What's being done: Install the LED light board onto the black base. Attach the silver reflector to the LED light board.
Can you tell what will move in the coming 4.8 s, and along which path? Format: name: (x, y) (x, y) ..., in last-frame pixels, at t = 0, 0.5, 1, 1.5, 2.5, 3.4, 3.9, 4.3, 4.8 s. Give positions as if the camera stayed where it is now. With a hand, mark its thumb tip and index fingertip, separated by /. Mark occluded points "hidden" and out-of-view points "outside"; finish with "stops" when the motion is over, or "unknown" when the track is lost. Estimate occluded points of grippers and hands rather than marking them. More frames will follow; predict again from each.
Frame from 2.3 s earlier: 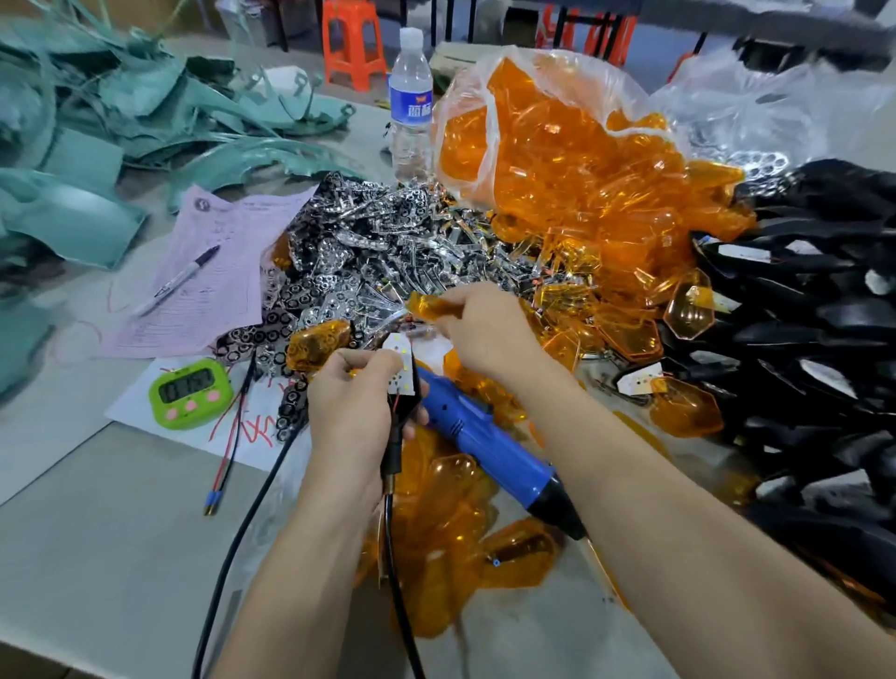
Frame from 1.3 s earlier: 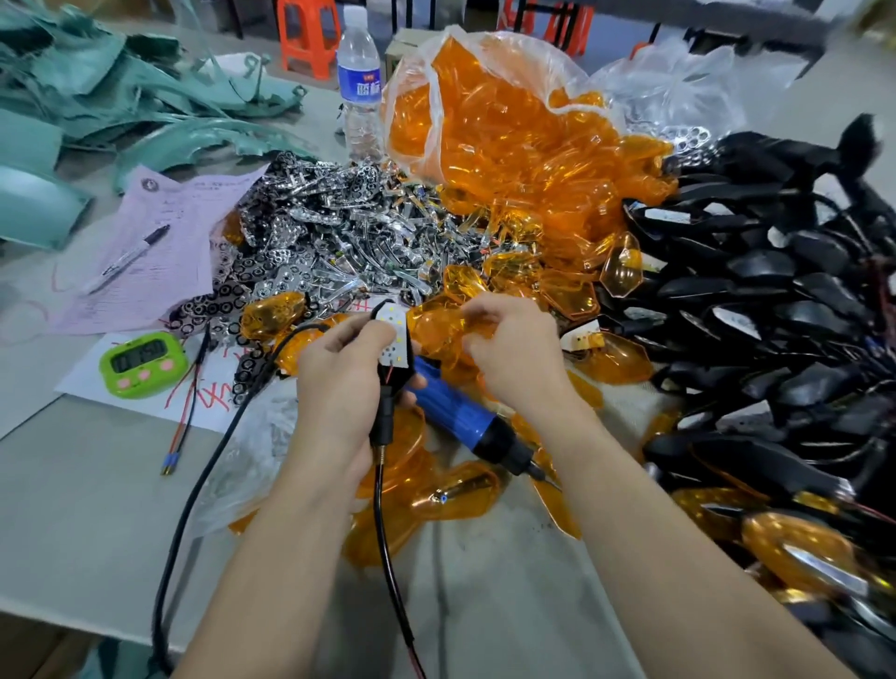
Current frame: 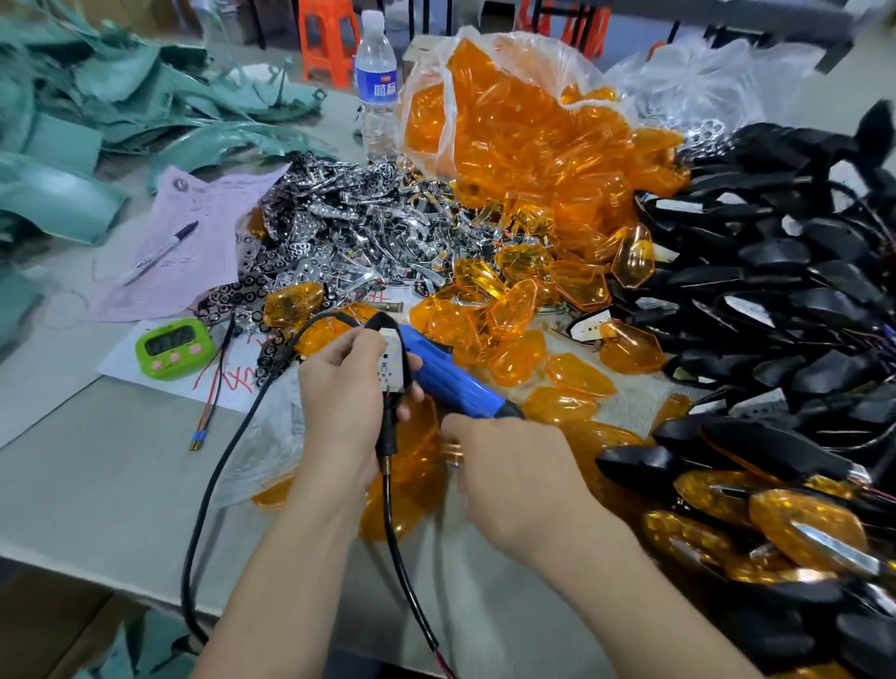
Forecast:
black lamp base with LED board and cable: (388, 367) (310, 352) (279, 333) (336, 328) (475, 349) (506, 384) (498, 339) (471, 340) (461, 330)
silver reflector: hidden hidden hidden (359, 261) (536, 339) (516, 339) (509, 317) (478, 322) (460, 310)
left hand: (382, 348)/(407, 350) (302, 322)/(326, 330) (272, 308)/(298, 309) (327, 301)/(355, 317) (453, 295)/(502, 328) (510, 312)/(524, 340) (504, 330)/(532, 311) (495, 336)/(500, 288) (472, 319)/(475, 298)
right hand: (459, 457)/(438, 442) (352, 288)/(327, 300) (327, 263)/(320, 261) (393, 254)/(375, 247) (539, 362)/(529, 347) (522, 343)/(528, 343) (501, 346)/(521, 332) (488, 365)/(494, 339) (476, 435)/(465, 433)

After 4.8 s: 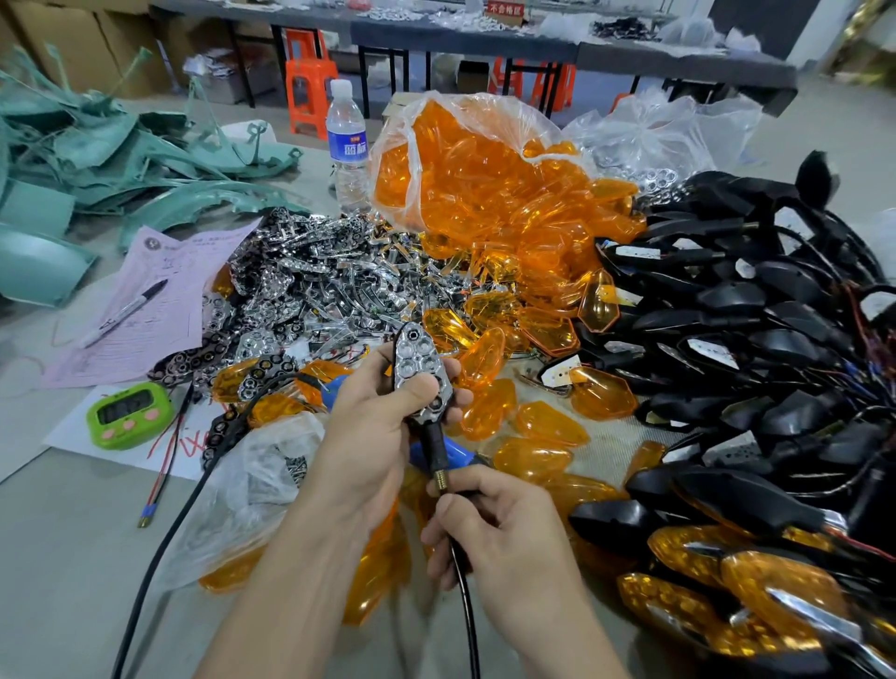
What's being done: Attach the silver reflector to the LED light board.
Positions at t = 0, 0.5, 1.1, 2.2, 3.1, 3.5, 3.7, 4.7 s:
black lamp base with LED board and cable: (421, 389) (426, 385) (423, 374) (448, 375) (458, 374) (455, 369) stops
silver reflector: (420, 368) (426, 366) (422, 357) (448, 363) (457, 362) (455, 357) stops
left hand: (433, 378)/(436, 356) (439, 379)/(446, 354) (436, 367)/(438, 338) (428, 364)/(455, 337) (460, 384)/(476, 351) (456, 376)/(472, 338) (453, 373)/(471, 339) (460, 381)/(436, 301)
right hand: (440, 500)/(427, 500) (430, 505)/(421, 537) (434, 507)/(419, 528) (456, 484)/(448, 501) (465, 482)/(452, 503) (458, 486)/(448, 501) (457, 485)/(447, 501) (465, 491)/(461, 521)

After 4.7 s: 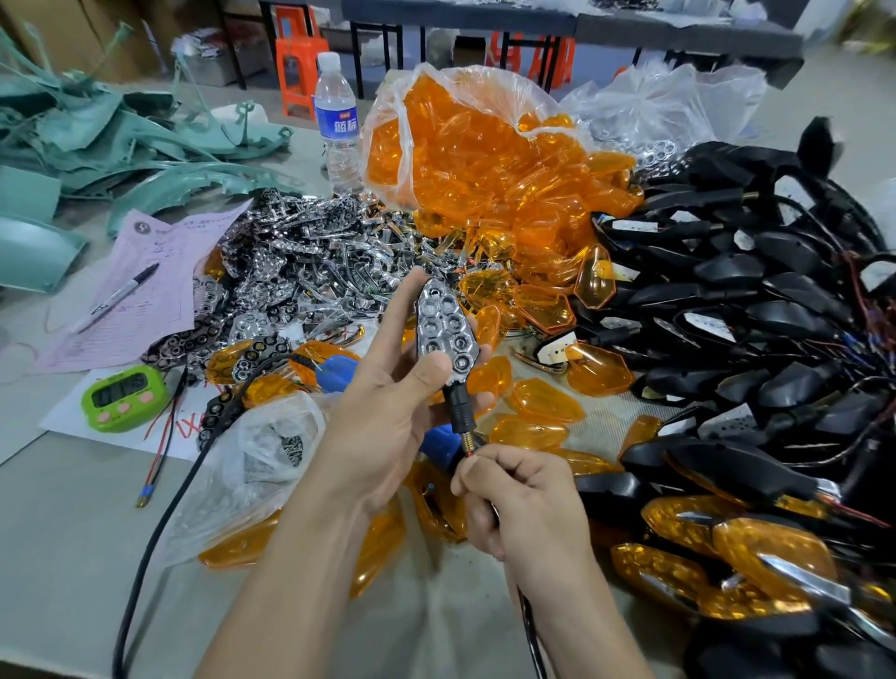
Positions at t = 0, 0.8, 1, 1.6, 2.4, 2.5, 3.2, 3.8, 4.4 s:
black lamp base with LED board and cable: (447, 342) (455, 378) (453, 376) (455, 377) (457, 318) (453, 320) (435, 318) (428, 324) (453, 343)
silver reflector: (445, 329) (456, 366) (454, 364) (455, 368) (456, 308) (452, 310) (434, 308) (424, 318) (450, 334)
left hand: (452, 356)/(427, 276) (457, 421)/(448, 326) (455, 420)/(444, 323) (459, 423)/(447, 324) (452, 332)/(451, 266) (451, 338)/(444, 266) (449, 332)/(418, 273) (438, 348)/(423, 285) (442, 333)/(449, 280)
right hand: (459, 466)/(454, 494) (461, 482)/(449, 508) (460, 481)/(451, 490) (462, 481)/(455, 494) (479, 406)/(476, 419) (482, 405)/(479, 417) (490, 397)/(487, 415) (480, 396)/(482, 357) (434, 364)/(458, 296)

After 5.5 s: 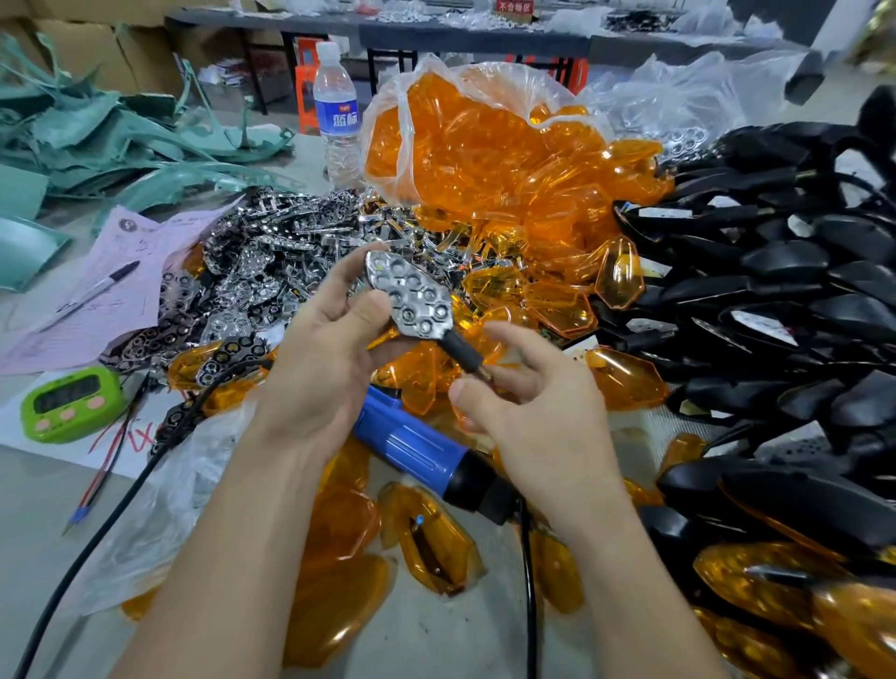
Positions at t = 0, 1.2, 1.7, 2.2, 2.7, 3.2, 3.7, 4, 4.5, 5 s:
black lamp base with LED board and cable: (416, 302) (407, 301) (401, 297) (389, 292) (397, 299) (396, 298) (387, 290) (403, 303) (403, 297) (389, 286)
silver reflector: (410, 294) (403, 291) (397, 287) (385, 282) (394, 290) (391, 288) (383, 282) (400, 295) (400, 286) (384, 277)
left hand: (387, 293)/(390, 253) (374, 281)/(379, 242) (365, 280)/(376, 243) (351, 274)/(358, 240) (363, 279)/(371, 241) (363, 281)/(375, 249) (356, 279)/(373, 254) (369, 286)/(379, 251) (397, 304)/(393, 243) (381, 297)/(376, 241)
right hand: (455, 383)/(478, 325) (454, 381)/(477, 371) (470, 387)/(467, 376) (465, 389)/(463, 419) (451, 401)/(449, 427) (457, 401)/(454, 429) (460, 391)/(452, 416) (464, 401)/(468, 426) (457, 402)/(454, 424) (473, 389)/(467, 400)

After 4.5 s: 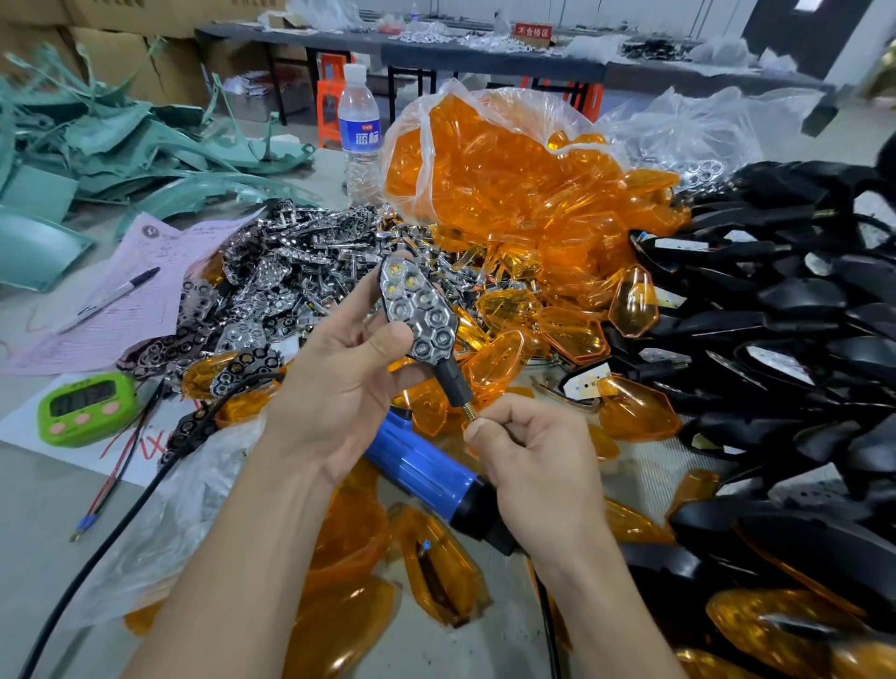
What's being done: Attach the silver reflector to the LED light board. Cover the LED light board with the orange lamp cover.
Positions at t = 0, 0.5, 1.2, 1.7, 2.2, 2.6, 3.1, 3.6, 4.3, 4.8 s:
black lamp base with LED board and cable: (420, 319) (407, 308) (413, 311) (415, 322) (407, 321) (384, 317) (405, 323) (430, 335) (442, 360) (456, 390)
silver reflector: (417, 308) (402, 298) (409, 301) (409, 315) (401, 311) (376, 307) (399, 314) (435, 320) (448, 343) (470, 373)
left hand: (414, 326)/(413, 265) (399, 319)/(395, 262) (411, 318)/(405, 273) (419, 336)/(408, 266) (420, 320)/(393, 258) (389, 316)/(351, 285) (418, 340)/(408, 292) (420, 342)/(432, 291) (428, 357)/(456, 332) (444, 376)/(472, 349)
right hand: (468, 425)/(465, 449) (485, 413)/(479, 425) (472, 416)/(467, 438) (488, 412)/(482, 431) (473, 414)/(463, 430) (473, 417)/(477, 434) (489, 407)/(482, 437) (464, 385)/(470, 334) (457, 393)/(459, 348) (453, 403)/(436, 312)

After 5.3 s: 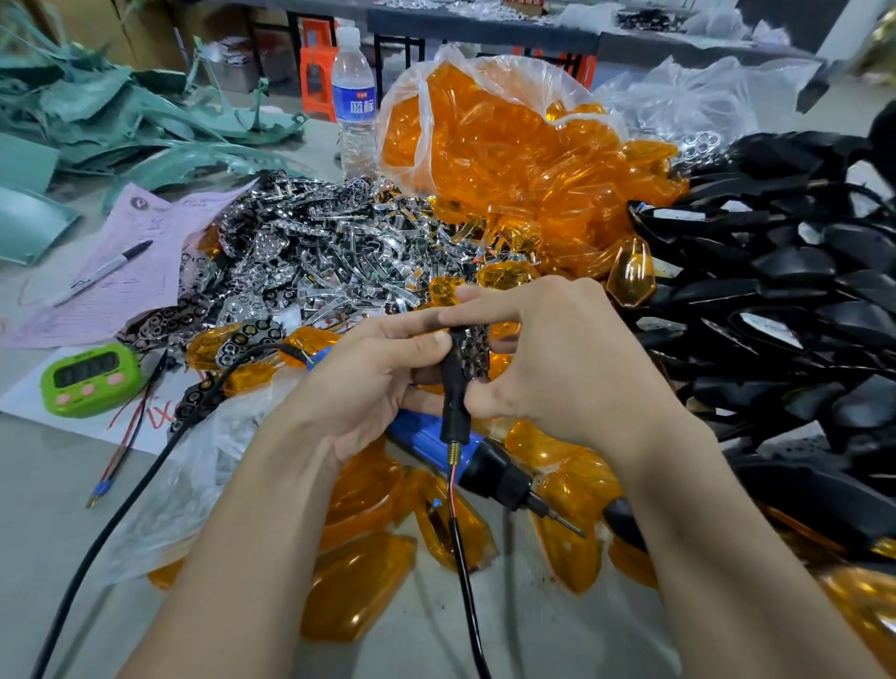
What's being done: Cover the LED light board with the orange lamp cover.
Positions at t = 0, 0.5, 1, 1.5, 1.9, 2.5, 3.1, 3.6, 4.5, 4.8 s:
black lamp base with LED board and cable: (456, 364) (462, 339) (459, 323) (472, 316) (468, 315) (479, 337) (471, 335) (453, 340) (482, 315) (473, 325)
silver reflector: (475, 350) (470, 322) (457, 306) (459, 310) (453, 312) (465, 344) (462, 351) (452, 335) (435, 306) (432, 324)
left hand: (448, 340)/(481, 324) (450, 334)/(476, 307) (435, 316)/(466, 282) (449, 316)/(442, 251) (454, 302)/(442, 267) (452, 290)/(440, 290) (428, 311)/(433, 296) (397, 310)/(416, 278) (459, 316)/(472, 331) (451, 327)/(463, 332)
right hand: (461, 395)/(426, 313) (495, 330)/(491, 276) (440, 337)/(439, 281) (455, 372)/(447, 295) (451, 376)/(469, 298) (474, 385)/(457, 317) (480, 384)/(476, 312) (464, 385)/(451, 321) (490, 367)/(516, 311) (488, 373)/(500, 315)

